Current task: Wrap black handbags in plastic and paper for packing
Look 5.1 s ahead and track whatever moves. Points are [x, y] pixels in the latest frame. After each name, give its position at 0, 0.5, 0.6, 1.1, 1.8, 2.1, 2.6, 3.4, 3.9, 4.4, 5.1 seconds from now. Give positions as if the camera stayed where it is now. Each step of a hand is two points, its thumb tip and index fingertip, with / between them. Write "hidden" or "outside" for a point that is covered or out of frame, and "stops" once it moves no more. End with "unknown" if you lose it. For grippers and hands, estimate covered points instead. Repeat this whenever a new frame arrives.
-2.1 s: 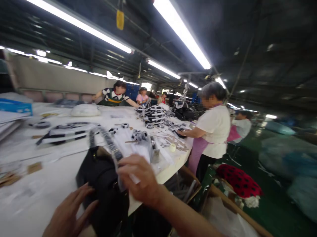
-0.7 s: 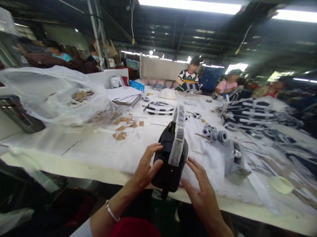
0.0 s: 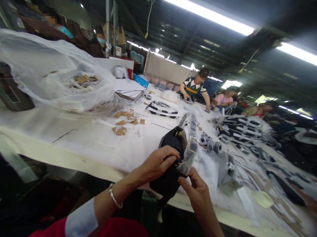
black handbag with plastic-wrapped handle: [170, 163] [169, 165] [170, 164] [170, 163] [171, 162] [173, 158] [172, 162] [167, 153] [169, 144] stops
left hand: [175, 157]/[180, 160] [181, 164]/[182, 158] [181, 162]/[183, 156] [155, 137]/[156, 136] [162, 159]/[159, 143] [182, 171]/[183, 158] [191, 146]/[189, 155] [171, 163]/[163, 141] [154, 183]/[151, 164] [168, 196]/[177, 183] [171, 176]/[175, 168]
right hand: [180, 178]/[179, 169] [182, 178]/[179, 170] [184, 179]/[181, 169] [184, 179]/[182, 172] [184, 179]/[193, 164] [181, 184]/[182, 167] [177, 185]/[179, 167] [173, 181]/[178, 165] [208, 194]/[204, 195] [195, 179]/[191, 180] [196, 181]/[191, 180]

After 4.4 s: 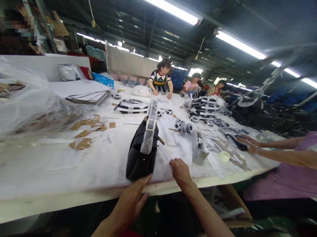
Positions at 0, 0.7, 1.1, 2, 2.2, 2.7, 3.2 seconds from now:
small translucent wrapping piece: [171, 155] [171, 155] [171, 156] [185, 147] [181, 150] [165, 162] [164, 165]
left hand: [147, 193]/[152, 177] [149, 171]/[153, 162] [149, 170]/[153, 169] [149, 171]/[153, 171] [150, 172]/[153, 171] [152, 173]/[158, 165] [161, 161]/[163, 162]
right hand: [174, 164]/[171, 166] [174, 165]/[171, 166] [178, 159]/[177, 156] [192, 146]/[190, 147] [189, 151]/[187, 153] [173, 161]/[170, 162] [167, 174]/[166, 165]

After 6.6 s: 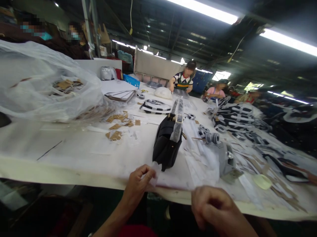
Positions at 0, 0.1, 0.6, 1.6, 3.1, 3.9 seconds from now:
small translucent wrapping piece: [155, 173] [152, 179] [151, 179] [147, 195] [167, 155] [171, 149]
left hand: [154, 170]/[154, 179] [152, 169]/[152, 179] [150, 171]/[150, 179] [150, 184]/[151, 186] [163, 151]/[164, 155] [169, 153]/[171, 154]
right hand: [186, 198]/[188, 203] [179, 181]/[183, 193] [162, 168]/[166, 173] [166, 166]/[166, 166] [175, 163]/[169, 164] [169, 145]/[173, 153]

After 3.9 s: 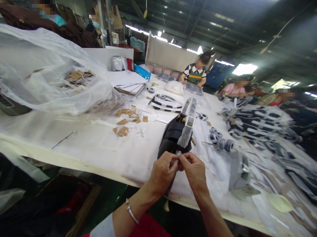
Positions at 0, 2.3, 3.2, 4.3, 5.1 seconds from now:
small translucent wrapping piece: [178, 156] [179, 154] [179, 160] [178, 159] [176, 163]
left hand: [176, 160]/[178, 161] [183, 159]/[178, 164] [181, 160]/[180, 168] [180, 161]/[180, 169] [178, 163]/[179, 170]

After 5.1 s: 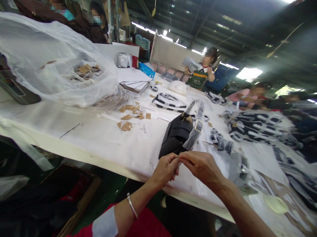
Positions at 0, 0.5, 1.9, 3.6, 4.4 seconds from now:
black handbag with plastic-wrapped handle: [176, 137] [176, 137] [173, 138] [169, 152] [169, 148]
small translucent wrapping piece: hidden hidden hidden [198, 166] [212, 186]
left hand: [180, 157]/[181, 164] [182, 160]/[180, 166] [166, 143]/[164, 134] [154, 147]/[155, 142] [160, 185]/[163, 187]
right hand: [182, 158]/[182, 162] [183, 156]/[184, 164] [177, 165]/[173, 153] [195, 176]/[192, 173] [216, 182]/[209, 183]

